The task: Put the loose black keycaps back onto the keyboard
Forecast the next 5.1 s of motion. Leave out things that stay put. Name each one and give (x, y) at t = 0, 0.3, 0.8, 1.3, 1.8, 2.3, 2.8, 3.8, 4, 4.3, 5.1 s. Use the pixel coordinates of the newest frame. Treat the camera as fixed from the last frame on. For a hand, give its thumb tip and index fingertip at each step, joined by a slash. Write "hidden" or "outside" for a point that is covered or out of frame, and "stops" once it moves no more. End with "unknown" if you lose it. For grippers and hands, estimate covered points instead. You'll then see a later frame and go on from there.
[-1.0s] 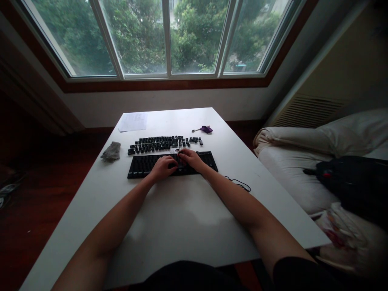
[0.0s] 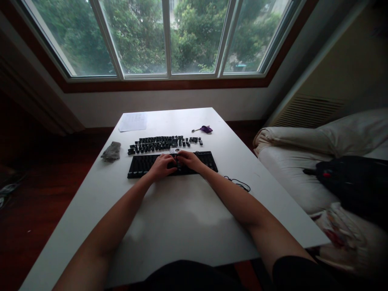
black keycap: (178, 162) (178, 161) (179, 161) (180, 160) (181, 158) (185, 154) (175, 155) stops
left hand: (176, 169)/(176, 165) (177, 169)/(177, 166) (177, 169)/(177, 166) (178, 166)/(178, 164) (178, 167)/(178, 163) (173, 159)/(174, 156) stops
right hand: (178, 158)/(177, 158) (178, 158)/(177, 158) (178, 157)/(178, 157) (181, 153)/(180, 153) (182, 153)/(180, 153) (187, 149)/(185, 149) (178, 158)/(178, 154) stops

